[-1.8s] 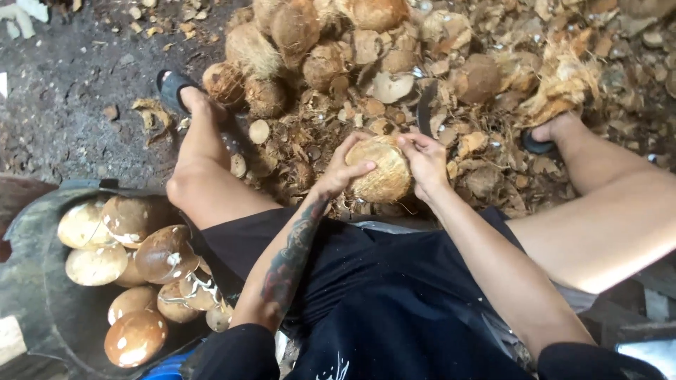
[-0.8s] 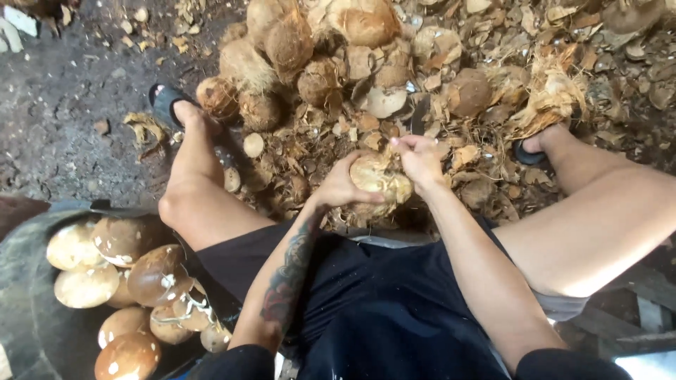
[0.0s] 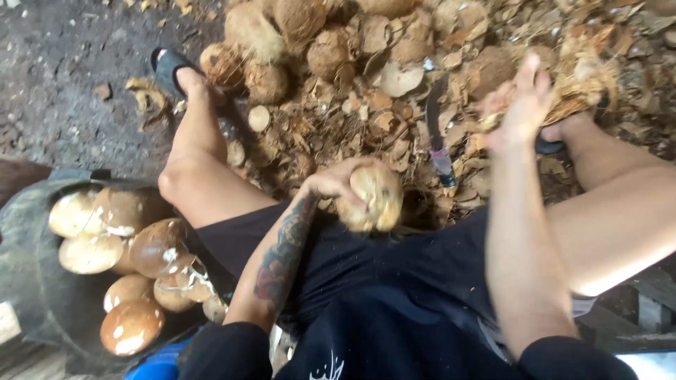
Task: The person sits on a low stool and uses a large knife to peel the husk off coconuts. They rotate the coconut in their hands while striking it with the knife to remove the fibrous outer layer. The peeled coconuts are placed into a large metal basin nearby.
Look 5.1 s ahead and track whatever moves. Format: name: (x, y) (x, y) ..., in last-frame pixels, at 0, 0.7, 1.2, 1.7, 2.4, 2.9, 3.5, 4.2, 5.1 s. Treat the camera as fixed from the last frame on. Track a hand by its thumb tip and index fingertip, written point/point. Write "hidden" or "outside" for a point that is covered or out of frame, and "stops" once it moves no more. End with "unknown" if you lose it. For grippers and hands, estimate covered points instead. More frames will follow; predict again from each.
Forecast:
fibrous tan coconut: (371, 197) (374, 148) (382, 144) (366, 136) (379, 154) (379, 164) (376, 160) (377, 148) (338, 139)
left hand: (366, 212)/(389, 172) (389, 167)/(360, 125) (381, 153)/(361, 113) (369, 152)/(344, 104) (364, 148)/(365, 119) (373, 143)/(386, 109) (359, 139)/(371, 114) (357, 124)/(368, 117) (310, 108)/(344, 110)
right hand: (517, 73)/(495, 85) (391, 127)/(388, 126) (457, 90)/(441, 91) (446, 98)/(442, 99) (400, 124)/(402, 132) (500, 100)/(496, 107) (434, 110)/(434, 114) (473, 105)/(478, 111) (445, 123)/(457, 125)

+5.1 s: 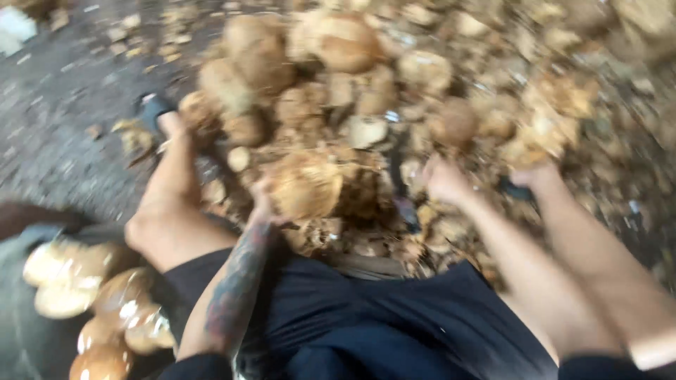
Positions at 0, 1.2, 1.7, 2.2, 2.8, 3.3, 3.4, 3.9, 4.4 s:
fibrous tan coconut: (304, 186) (314, 191) (311, 194) (315, 196) (314, 189) (306, 196) (309, 192) (311, 196) (306, 185)
large curved knife: (399, 179) (340, 239) (355, 238) (351, 237) (362, 293) (417, 252) (426, 283) (439, 272) (385, 238)
left hand: (274, 159)/(312, 156) (289, 168)/(314, 160) (284, 167)/(312, 159) (295, 170)/(308, 158) (288, 164)/(312, 158) (283, 173)/(310, 167) (285, 170)/(312, 164) (287, 173)/(309, 165) (279, 166)/(302, 158)
right hand: (414, 167)/(428, 167) (349, 274)/(348, 280) (359, 263)/(363, 270) (355, 263)/(360, 268) (340, 278)/(348, 287) (353, 286)/(358, 294) (352, 276)/(360, 278) (360, 273)/(367, 283) (341, 282)/(343, 303)

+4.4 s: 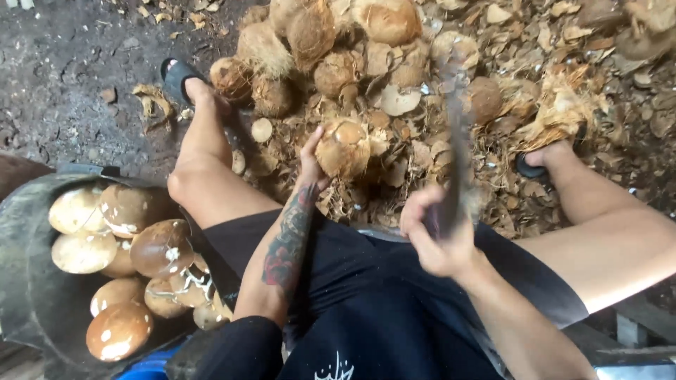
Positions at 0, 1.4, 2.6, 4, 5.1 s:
large curved knife: (456, 169) (383, 186) (402, 204) (465, 186) (472, 207)
right hand: (404, 219)/(408, 238) (390, 217)/(395, 203) (395, 219)/(395, 229) (408, 219)/(406, 221) (403, 222)/(402, 213)

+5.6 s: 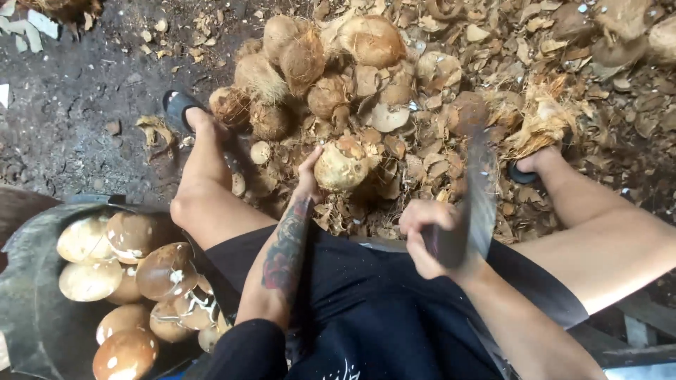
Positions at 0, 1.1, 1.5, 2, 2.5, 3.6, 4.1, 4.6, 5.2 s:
fibrous tan coconut: (341, 165) (338, 168) (340, 169) (332, 156) (342, 159) (355, 161) (351, 168) (344, 163) (341, 168)
large curved knife: (471, 211) (470, 240) (416, 194) (414, 188) (403, 201) (386, 189) (388, 198) (474, 239) (452, 233)
left hand: (318, 149)/(339, 152) (312, 147)/(338, 149) (310, 145)/(334, 142) (287, 143)/(334, 130) (324, 148)/(337, 144) (331, 148)/(351, 148) (329, 147)/(350, 146) (334, 149)/(343, 139) (329, 144)/(349, 145)
right hand: (404, 229)/(404, 237) (402, 238)/(407, 233) (397, 237)/(401, 244) (404, 223)/(405, 230) (396, 223)/(400, 223) (384, 233)/(389, 242) (389, 233)/(396, 240) (399, 249)/(405, 250) (398, 231)/(402, 235)

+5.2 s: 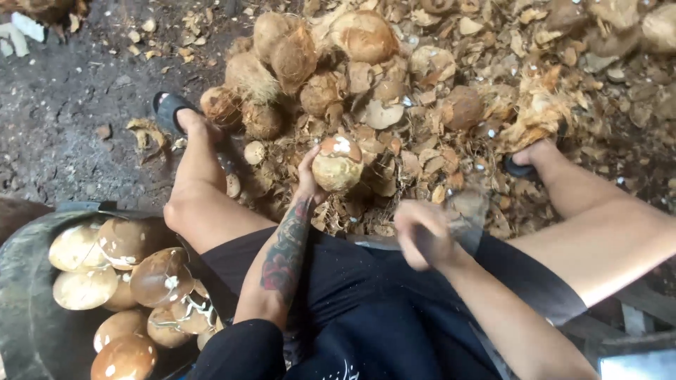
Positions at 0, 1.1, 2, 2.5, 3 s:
large curved knife: (452, 227) (467, 237) (392, 205) (405, 219) (513, 257)
right hand: (398, 227)/(401, 230) (396, 233)/(400, 233) (388, 230)/(397, 240) (375, 205)/(373, 201) (401, 225)/(407, 233)

